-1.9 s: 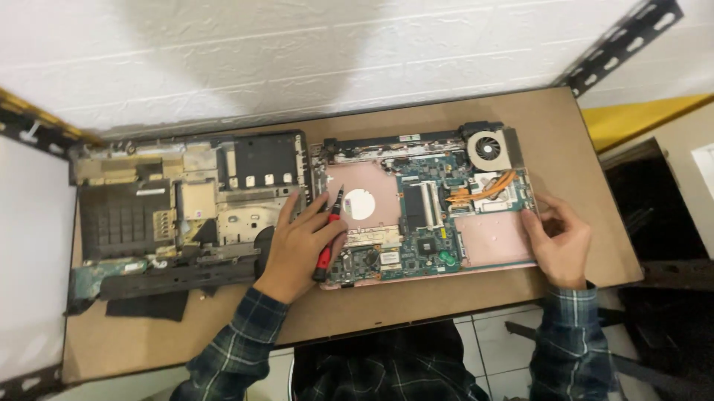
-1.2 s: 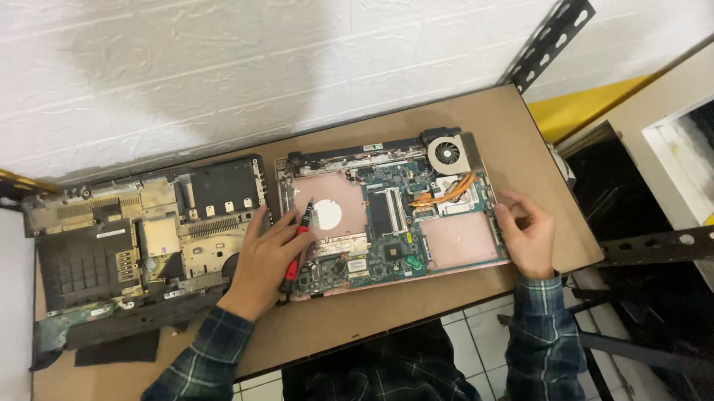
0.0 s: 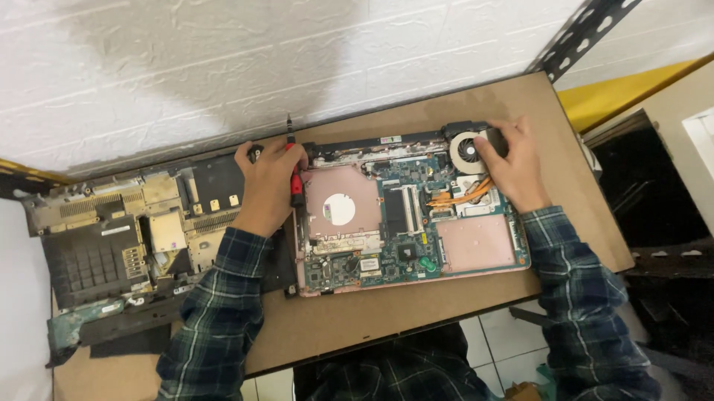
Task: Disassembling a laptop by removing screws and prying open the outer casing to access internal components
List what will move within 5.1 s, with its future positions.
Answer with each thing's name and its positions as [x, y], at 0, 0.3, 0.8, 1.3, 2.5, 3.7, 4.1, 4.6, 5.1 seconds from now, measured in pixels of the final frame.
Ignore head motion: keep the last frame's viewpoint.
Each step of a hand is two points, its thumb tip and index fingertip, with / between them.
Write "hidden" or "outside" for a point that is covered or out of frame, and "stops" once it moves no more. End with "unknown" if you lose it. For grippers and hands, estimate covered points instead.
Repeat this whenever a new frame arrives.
red and black screwdriver: [293, 163] [266, 155] [253, 173] [226, 311] [284, 230] [278, 225] [416, 246] [418, 242] [443, 260]
left hand: [311, 177]/[300, 172] [288, 179]/[279, 164] [274, 194]/[267, 179] [262, 328]/[238, 306] [314, 235]/[310, 236] [311, 231]/[320, 228] [436, 266]/[426, 268] [441, 259]/[429, 264] [450, 268]/[440, 263]

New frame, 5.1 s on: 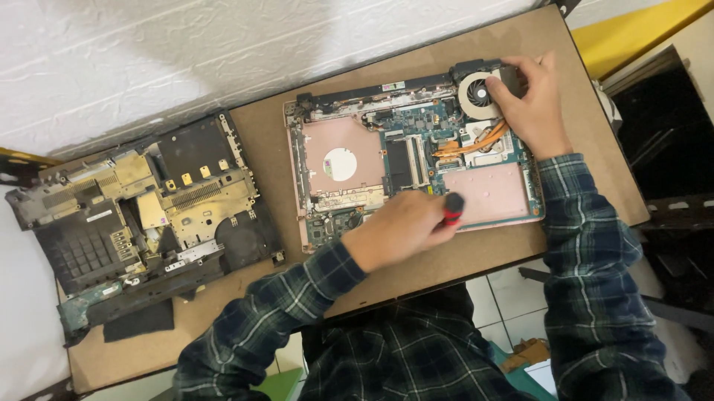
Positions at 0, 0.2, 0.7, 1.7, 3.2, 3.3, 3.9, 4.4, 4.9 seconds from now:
open pink laptop with exposed motherboard: [413, 157] [412, 157] [415, 161] [419, 162] [406, 131] [404, 133] [406, 140] stops
red and black screwdriver: [450, 217] [467, 198] [450, 217] [245, 115] [180, 175] [186, 194] [251, 171] [249, 180] [241, 177]
left hand: [458, 225]/[447, 220] [470, 219]/[452, 206] [464, 224]/[455, 220] [302, 122]/[310, 122] [241, 156]/[250, 151] [244, 157]/[253, 152] [298, 156]/[255, 143] [293, 154]/[245, 153] [289, 155]/[243, 151]
right hand: [488, 80]/[497, 63] [488, 81]/[497, 62] [513, 82]/[510, 68] [508, 92]/[508, 64] [557, 75]/[572, 39] [558, 78]/[574, 40] [556, 81]/[574, 46] [563, 82]/[573, 46] [555, 75]/[590, 10]

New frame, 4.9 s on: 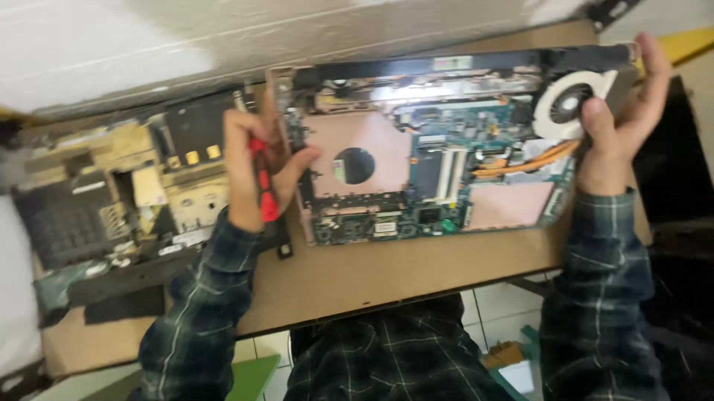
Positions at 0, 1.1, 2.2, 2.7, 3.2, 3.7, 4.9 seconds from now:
open pink laptop with exposed motherboard: [438, 153] [439, 171] [447, 184] [447, 184] [447, 184] [447, 184] [432, 182]
red and black screwdriver: [261, 167] [281, 148] [433, 102] [446, 85] [489, 119] [493, 140] [510, 142]
left hand: [315, 150]/[266, 139] [322, 137]/[285, 123] [477, 117]/[474, 124] [490, 95]/[478, 95] [519, 150]/[514, 141] [505, 160]/[506, 153] [516, 159]/[515, 155]
right hand: [598, 103]/[646, 41] [580, 110]/[568, 89] [588, 126]/[584, 103] [582, 121]/[578, 107] [575, 124]/[570, 110] [572, 125]/[570, 111] [555, 123]/[548, 103]

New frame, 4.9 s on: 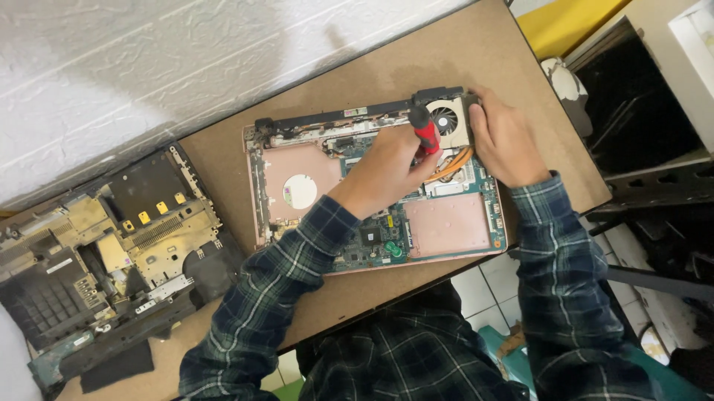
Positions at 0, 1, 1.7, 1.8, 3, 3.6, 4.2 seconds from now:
open pink laptop with exposed motherboard: [376, 185] [360, 187] stops
red and black screwdriver: [427, 136] [432, 127] [439, 123] [442, 123] [436, 120] [428, 118] [438, 118]
left hand: [436, 150]/[435, 147] [434, 144]/[429, 134] [451, 138]/[434, 134] [454, 139]/[433, 134] [448, 136]/[454, 117] [453, 134]/[445, 104] [459, 133]/[439, 131]
right hand: [474, 105]/[466, 86] [426, 113]/[423, 113] [433, 121]/[438, 101] [436, 118]/[438, 101] [433, 115]/[438, 109] [444, 111]/[423, 106] [434, 107]/[425, 85]

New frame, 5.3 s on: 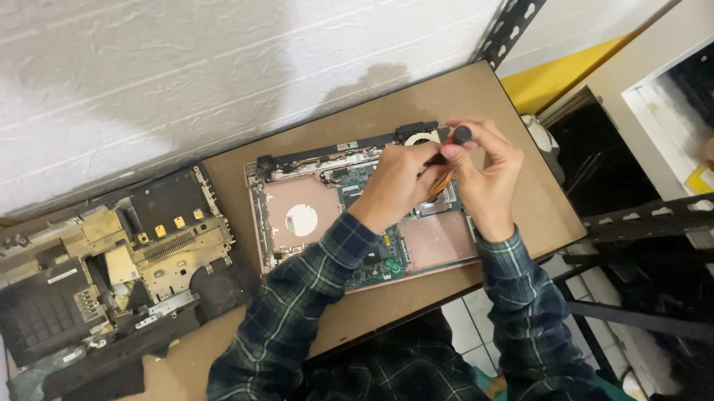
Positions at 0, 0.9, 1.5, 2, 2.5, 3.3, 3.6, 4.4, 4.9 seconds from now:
red and black screwdriver: [442, 154] [445, 157] [395, 124] [412, 124] [403, 127] [419, 145] [417, 146] [436, 158] [438, 162]
left hand: [445, 167]/[445, 161] [448, 169]/[435, 165] [411, 127]/[411, 122] [431, 148]/[423, 130] [437, 164]/[429, 129] [427, 167]/[426, 148] [425, 167]/[426, 149] [435, 178]/[436, 152] [436, 179]/[435, 161]
right hand: [439, 147]/[444, 139] [451, 147]/[442, 143] [424, 177]/[423, 164] [426, 170]/[445, 128] [453, 187]/[476, 138] [473, 166]/[489, 135] [473, 165]/[487, 136] [469, 162]/[476, 137] [433, 161]/[437, 145]

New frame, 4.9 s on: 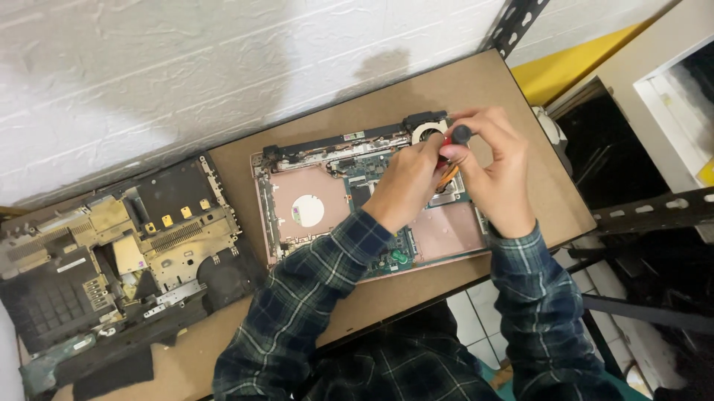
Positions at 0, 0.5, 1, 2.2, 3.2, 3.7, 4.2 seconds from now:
red and black screwdriver: [447, 150] [457, 156] [470, 167] [480, 173] [480, 167] [492, 172] [492, 173]
left hand: [444, 169]/[443, 150] [470, 185]/[461, 171] [478, 197]/[469, 178] [474, 197]/[477, 179] [490, 187]/[485, 181] [493, 186]/[495, 176] [500, 192]/[492, 178]
right hand: [443, 149]/[447, 133] [509, 145]/[502, 129] [501, 148]/[501, 127] [484, 164]/[475, 160] [490, 164]/[484, 138] [494, 167]/[485, 142] [493, 168]/[497, 130]

